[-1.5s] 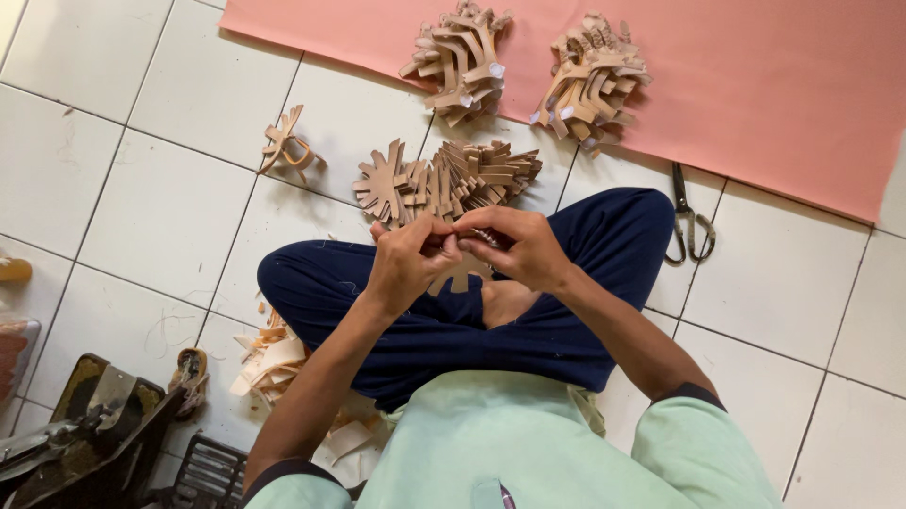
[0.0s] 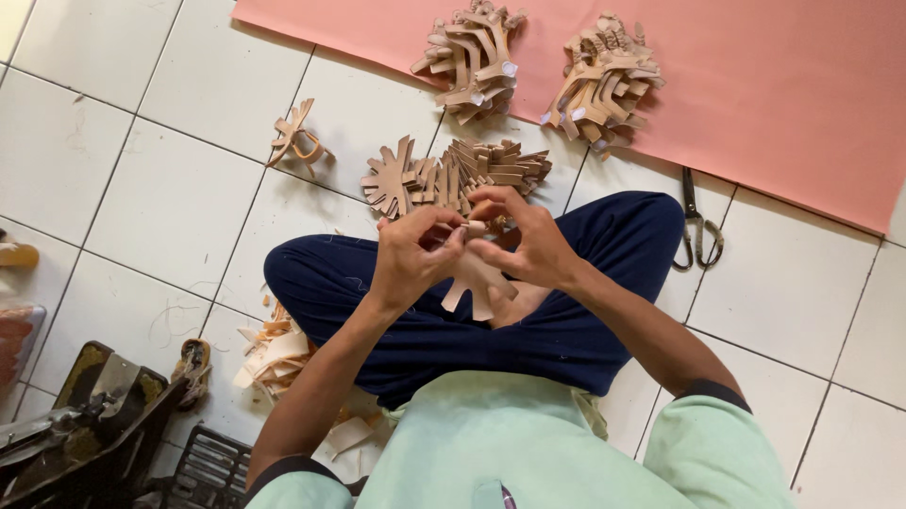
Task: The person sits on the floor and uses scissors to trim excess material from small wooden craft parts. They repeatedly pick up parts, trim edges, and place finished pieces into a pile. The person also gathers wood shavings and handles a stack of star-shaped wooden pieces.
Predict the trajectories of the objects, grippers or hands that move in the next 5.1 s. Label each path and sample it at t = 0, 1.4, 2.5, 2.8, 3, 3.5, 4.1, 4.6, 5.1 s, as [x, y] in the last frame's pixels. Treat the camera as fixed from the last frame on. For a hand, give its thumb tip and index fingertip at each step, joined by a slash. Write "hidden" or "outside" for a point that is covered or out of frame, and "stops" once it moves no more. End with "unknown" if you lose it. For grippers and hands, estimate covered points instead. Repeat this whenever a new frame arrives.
tan star-shaped cutout: [476, 283] [498, 267] [500, 271] [500, 284] [495, 293] [483, 273] [486, 256] [483, 267] [456, 250]
left hand: [461, 233]/[461, 220] [466, 242]/[454, 221] [461, 246]/[460, 231] [469, 253]/[469, 240] [472, 246]/[476, 238] [469, 241]/[466, 235] [480, 235]/[473, 227] [464, 235]/[467, 235] [446, 208]/[441, 202]
right hand: [476, 244]/[476, 204] [474, 257]/[481, 231] [478, 250]/[476, 224] [482, 259]/[478, 235] [490, 256]/[490, 239] [485, 264]/[478, 227] [493, 241]/[487, 215] [478, 253]/[480, 232] [489, 234]/[498, 211]

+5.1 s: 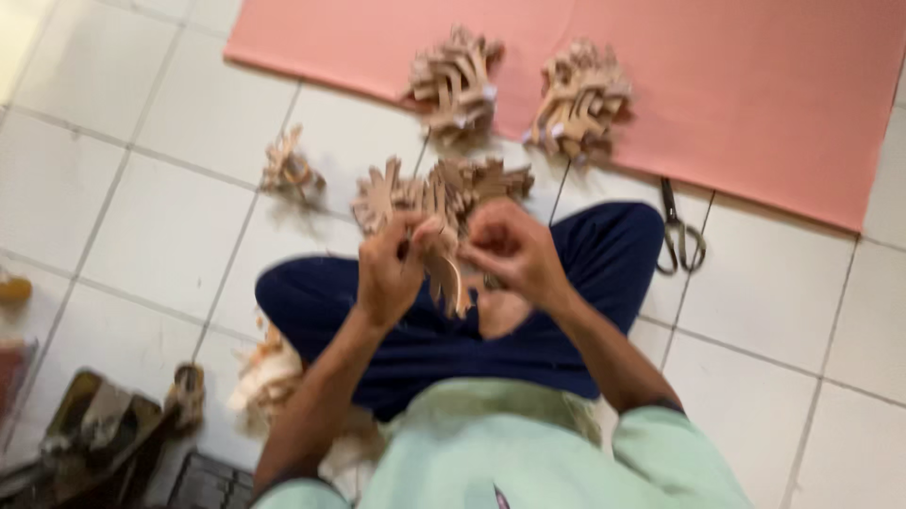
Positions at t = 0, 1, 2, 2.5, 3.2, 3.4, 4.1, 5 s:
tan star-shaped cutout: [443, 266] [445, 285] [473, 257] [476, 275] [372, 207] [360, 200] [280, 151] [267, 145]
left hand: [431, 226]/[427, 220] [440, 267]/[440, 220] [454, 232]/[439, 207] [464, 254]/[448, 221] [400, 249]/[395, 234] [387, 235]/[380, 223] [294, 156]/[282, 163] [316, 178]/[289, 163]
right hand: [474, 249]/[482, 226] [466, 255]/[466, 246] [492, 228]/[495, 216] [478, 246]/[488, 239] [411, 236]/[405, 217] [399, 231]/[396, 214] [436, 243]/[434, 234] [485, 81]/[503, 76]

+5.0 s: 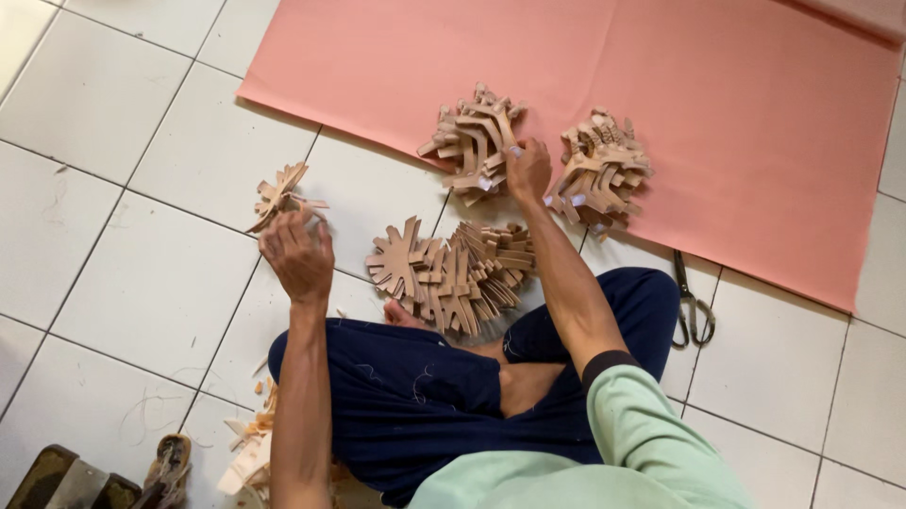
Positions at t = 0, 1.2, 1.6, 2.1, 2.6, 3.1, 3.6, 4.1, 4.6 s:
tan star-shaped cutout: [398, 259] [398, 259] [398, 259] [398, 259] [398, 259] [395, 245] [446, 284] [480, 356] [483, 337]
tan branched strap with buckle: [510, 153] [511, 278] [499, 288] [501, 314] [518, 357] [527, 369] [527, 329] [505, 336] [499, 325]
left hand: [323, 224]/[298, 209] [490, 271]/[481, 258] [489, 291]/[478, 272] [486, 309]/[487, 293] [421, 289]/[425, 293] [401, 252]/[402, 233] [418, 270]/[414, 251] [459, 322]/[469, 299] [465, 307]/[475, 287]
right hand: [501, 140]/[517, 137] [499, 290]/[501, 255] [496, 303]/[498, 279] [497, 311]/[499, 297] [510, 315]/[505, 313] [527, 318]/[519, 315] [532, 277]/[523, 273] [483, 313]/[473, 309] [488, 310]/[490, 299]

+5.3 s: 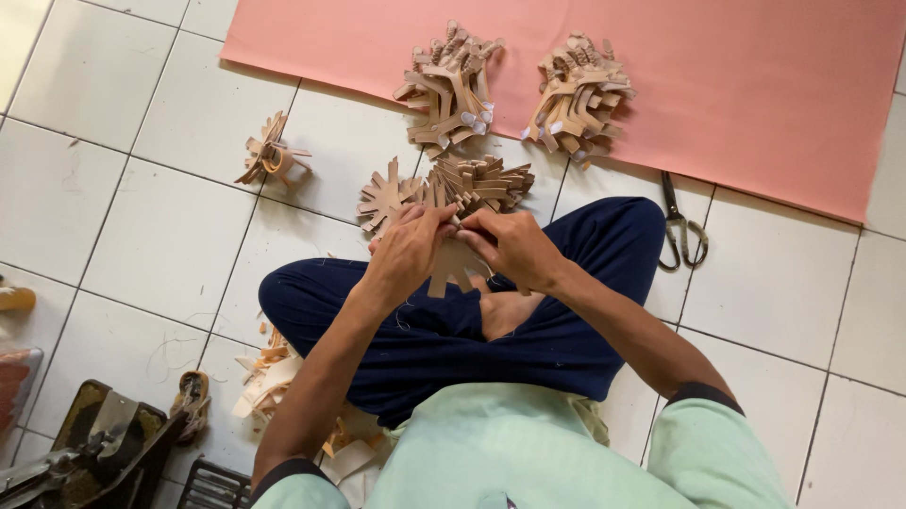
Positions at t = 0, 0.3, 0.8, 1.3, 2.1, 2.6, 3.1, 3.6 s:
tan star-shaped cutout: [453, 260] [454, 267] [458, 280] [460, 280] [453, 281] [459, 280] [451, 277] [447, 278]
tan branched strap with buckle: [493, 257] [483, 274] [495, 282] hidden hidden hidden [482, 280] hidden
left hand: [447, 225]/[451, 207] [451, 238]/[456, 220] [443, 246]/[457, 231] [441, 252]/[453, 232] [446, 261]/[445, 239] [448, 260]/[443, 235] [437, 251]/[437, 238] [442, 255]/[439, 238]
right hand: [462, 237]/[466, 227] [461, 244]/[472, 226] [474, 239]/[474, 236] [467, 254]/[473, 243] [465, 255]/[463, 240] [467, 246]/[464, 239] [464, 253]/[461, 240] [458, 251]/[452, 240]

